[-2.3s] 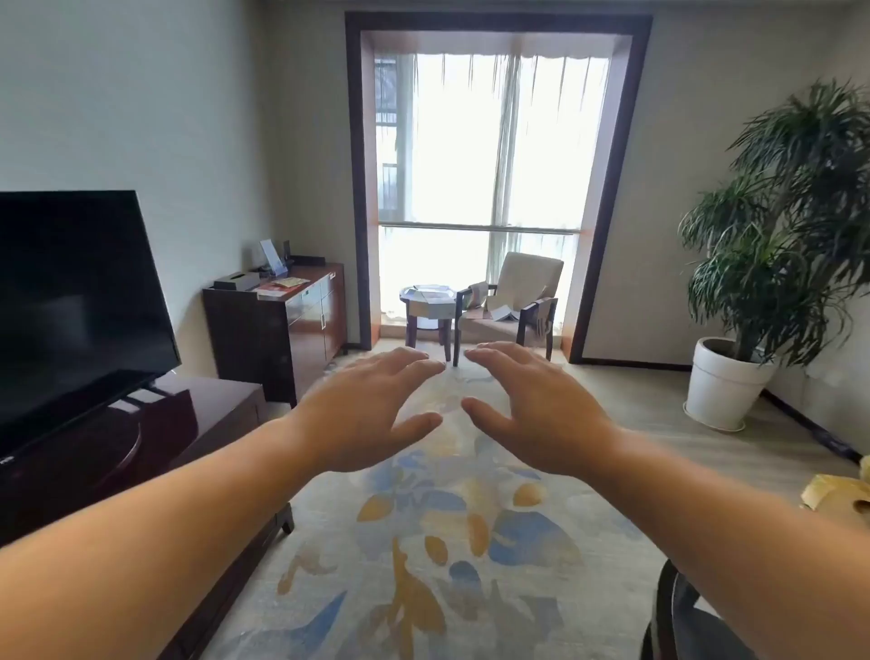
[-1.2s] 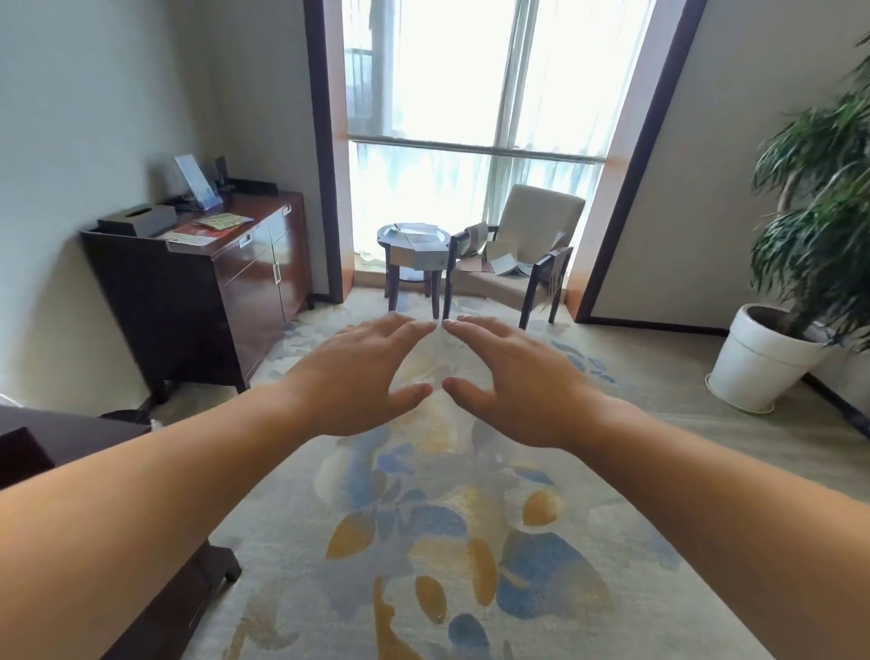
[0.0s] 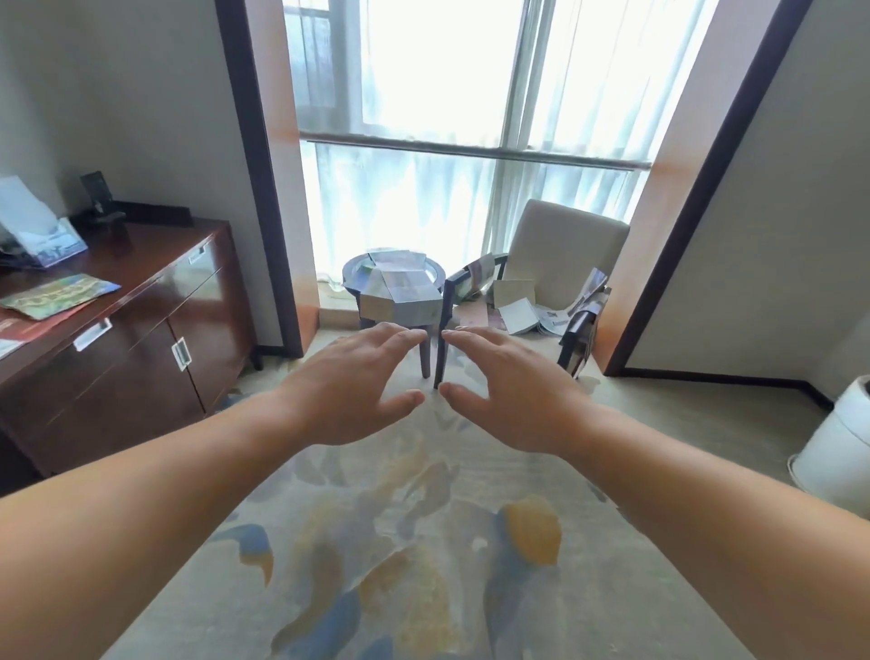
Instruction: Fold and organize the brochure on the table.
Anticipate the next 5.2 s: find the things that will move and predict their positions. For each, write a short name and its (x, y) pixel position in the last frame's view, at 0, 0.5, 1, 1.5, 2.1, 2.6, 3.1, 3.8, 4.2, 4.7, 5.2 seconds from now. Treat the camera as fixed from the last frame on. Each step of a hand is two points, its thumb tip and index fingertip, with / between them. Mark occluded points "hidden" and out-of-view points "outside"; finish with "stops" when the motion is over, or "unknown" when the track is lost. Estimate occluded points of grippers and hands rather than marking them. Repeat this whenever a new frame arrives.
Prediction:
teal and gray brochure with statue cover: (405, 279) (405, 279) (405, 279) (405, 279) (405, 279) (405, 279) (405, 279) (405, 279) (404, 273) (403, 266) (405, 247)
left hand: (428, 391)/(427, 325) (442, 259)/(437, 231) (414, 215)/(413, 196) (419, 199)/(417, 186) (404, 204)/(403, 196) (404, 222)/(402, 219) (413, 267)/(412, 265) (418, 304)/(418, 284) (417, 295)/(419, 292) (416, 279)/(415, 284) (404, 237)/(399, 238)
right hand: (439, 380)/(441, 323) (452, 255)/(450, 230) (421, 207)/(422, 195) (425, 195)/(425, 185) (410, 201)/(411, 196) (409, 220)/(410, 219) (416, 253)/(414, 253) (422, 288)/(421, 287) (424, 291)/(422, 287) (428, 283)/(427, 288) (425, 243)/(429, 247)

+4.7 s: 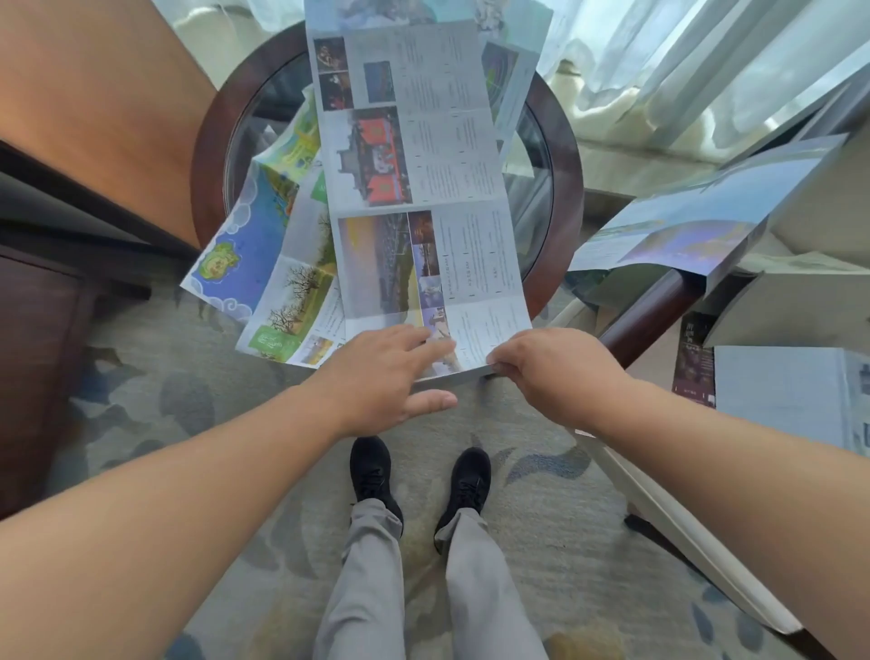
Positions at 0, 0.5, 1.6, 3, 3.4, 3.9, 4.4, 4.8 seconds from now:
teal and gray brochure with statue cover: (417, 193) (425, 147) (412, 55) (418, 89) (421, 101) (412, 117) (481, 242) (488, 282)
left hand: (454, 393)/(452, 337) (397, 226)/(375, 163) outside outside outside unknown
right hand: (504, 358)/(498, 373) (537, 230)/(558, 269) outside outside outside outside (573, 77)/(576, 69) (556, 204)/(575, 167)

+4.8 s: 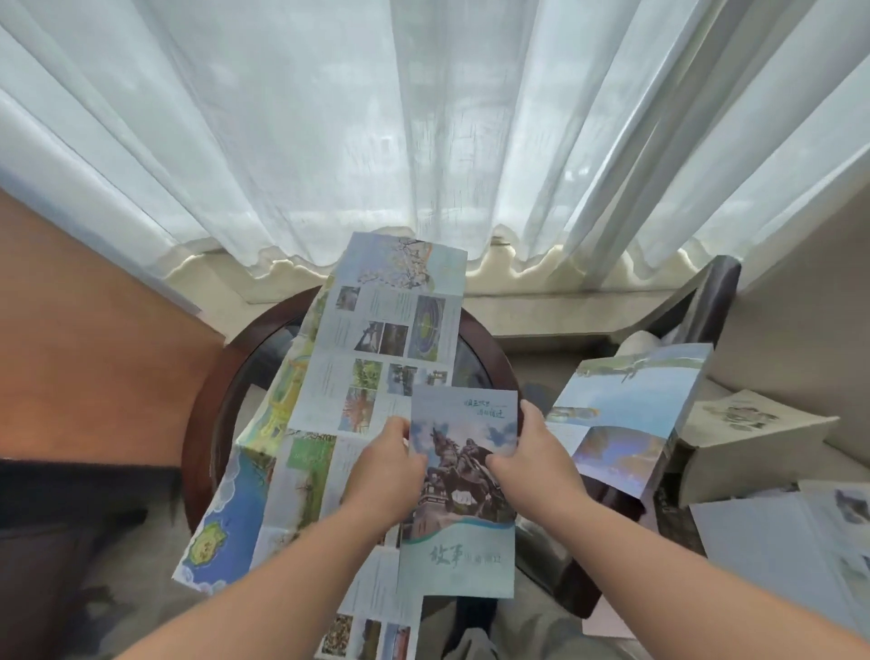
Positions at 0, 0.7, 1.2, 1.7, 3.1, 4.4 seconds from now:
teal and gray brochure with statue cover: (461, 490) (468, 471) (477, 472) stops
brochure with blossom cover and tan back: (364, 415) (364, 415) (326, 418) (250, 427) hidden hidden
left hand: (417, 441)/(418, 434) (388, 431)/(383, 399) (321, 429)/(310, 399) (293, 381)/(300, 397) (69, 376)/(72, 286) outside
right hand: (494, 453)/(505, 409) (446, 504)/(451, 416) (429, 508)/(426, 421) (389, 503)/(410, 413) (202, 250)/(207, 297) (470, 94)/(451, 185)

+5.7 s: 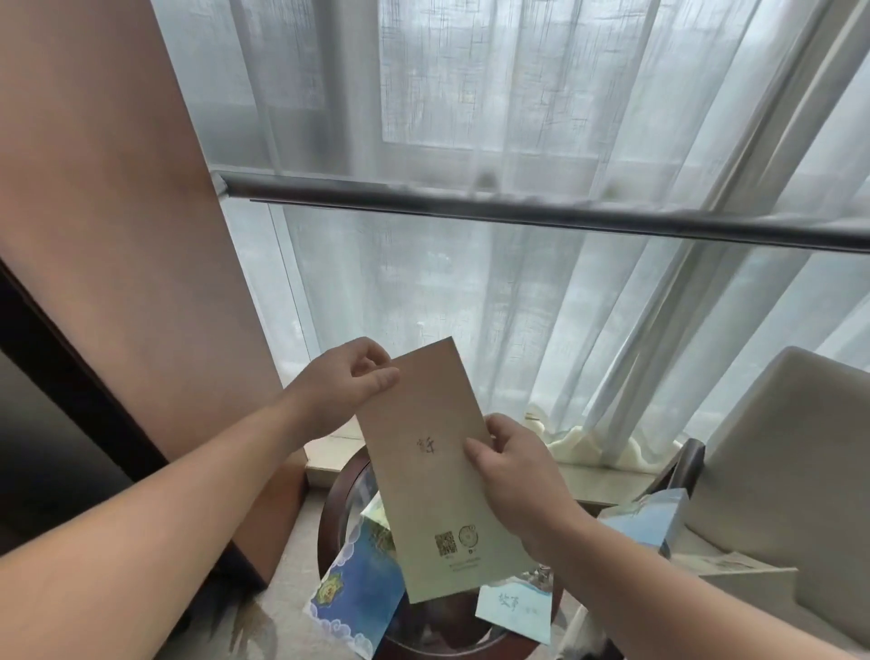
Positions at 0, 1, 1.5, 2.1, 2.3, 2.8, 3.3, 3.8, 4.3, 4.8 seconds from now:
brochure with blossom cover and tan back: (438, 469) (456, 432) (488, 437) (511, 471) (518, 499) (520, 545) (524, 560) stops
left hand: (399, 369)/(393, 370) (451, 398)/(439, 384) (456, 406)/(453, 392) (485, 443)/(487, 429) (496, 468)/(490, 459) (503, 519)/(496, 498) (510, 537)/(500, 519) (522, 563)/(519, 520) (520, 563)/(516, 520) (540, 557)/(519, 519)
right hand: (468, 437)/(452, 439) (492, 402)/(490, 389) (509, 407)/(505, 400) (539, 448)/(534, 436) (549, 473)/(553, 460) (543, 531)/(553, 515) (543, 553)/(549, 541) (523, 575)/(539, 527) (529, 543)/(550, 521) (547, 531)/(553, 537)

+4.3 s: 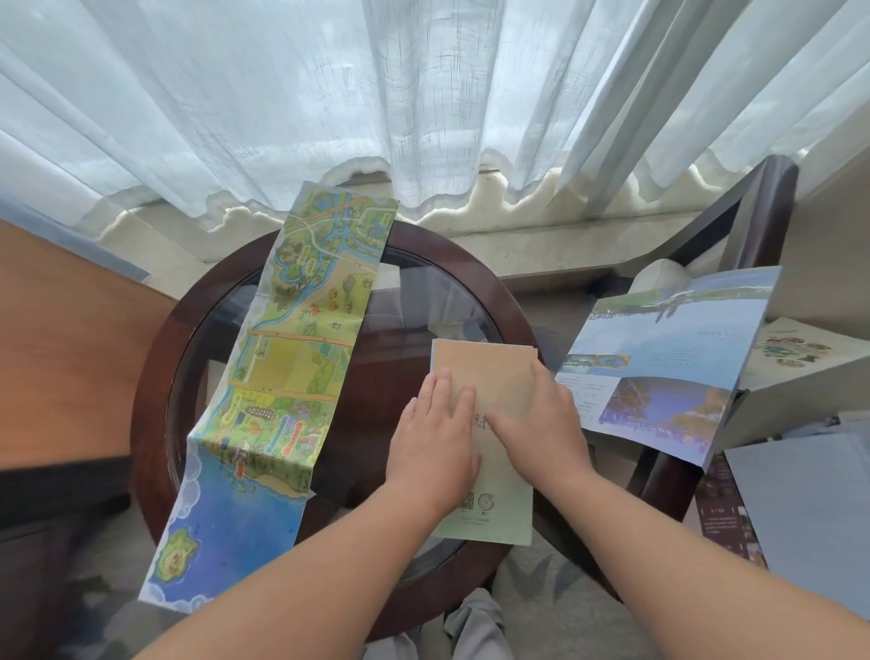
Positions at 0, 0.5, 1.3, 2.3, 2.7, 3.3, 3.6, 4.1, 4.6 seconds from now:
brochure with blossom cover and tan back: (481, 438) (483, 452) (469, 404) (482, 441) (477, 442) (477, 441) (474, 438) (472, 442) (480, 430)
left hand: (480, 438)/(468, 373) (510, 440)/(472, 375) (397, 394)/(445, 370) (472, 434)/(419, 373) (473, 439)/(419, 373) (516, 426)/(493, 368) (501, 511)/(487, 447) (385, 457)/(384, 406) (209, 414)/(168, 402)
right hand: (490, 411)/(524, 363) (521, 387)/(531, 399) (545, 367)/(552, 371) (508, 432)/(527, 407) (505, 434)/(518, 397) (515, 426)/(511, 349) (511, 435)/(513, 349) (453, 479)/(447, 377) (322, 488)/(330, 397)

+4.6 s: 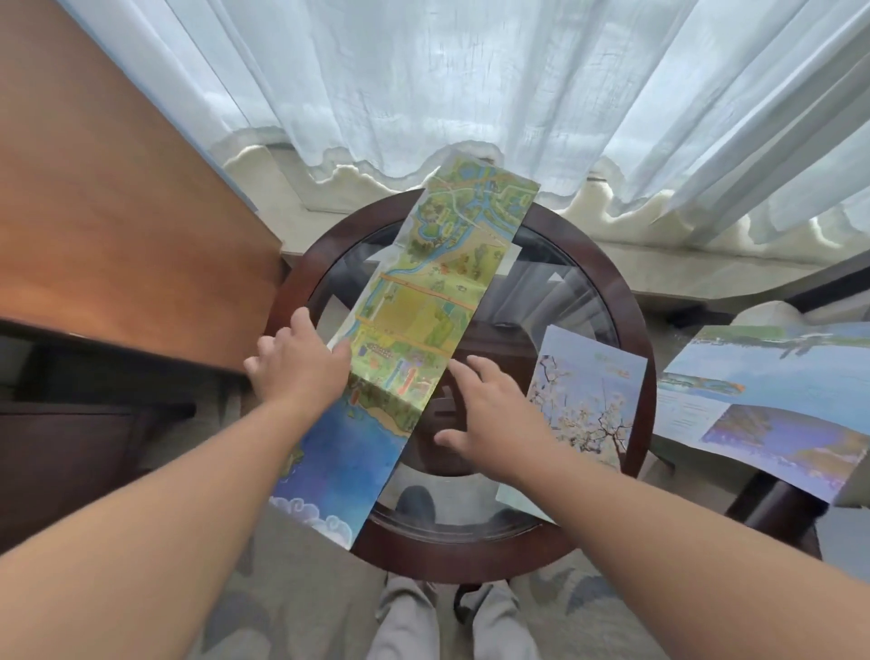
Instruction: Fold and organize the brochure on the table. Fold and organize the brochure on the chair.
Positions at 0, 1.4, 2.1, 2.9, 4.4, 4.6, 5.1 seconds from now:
green and blue illustrated map brochure: (405, 337) (414, 360) (415, 360) (422, 357) (422, 344) stops
blue brochure with lake and sunset pictures: (768, 401) (768, 401) (768, 401) (768, 401) (764, 404) (838, 361) outside
left hand: (340, 340)/(303, 321) (367, 343)/(346, 304) (418, 366)/(396, 305) (410, 358)/(392, 316) (847, 427)/(833, 452) outside outside
right hand: (432, 431)/(450, 351) (452, 392)/(469, 316) (440, 402)/(452, 303) (452, 376)/(480, 294) outside outside outside

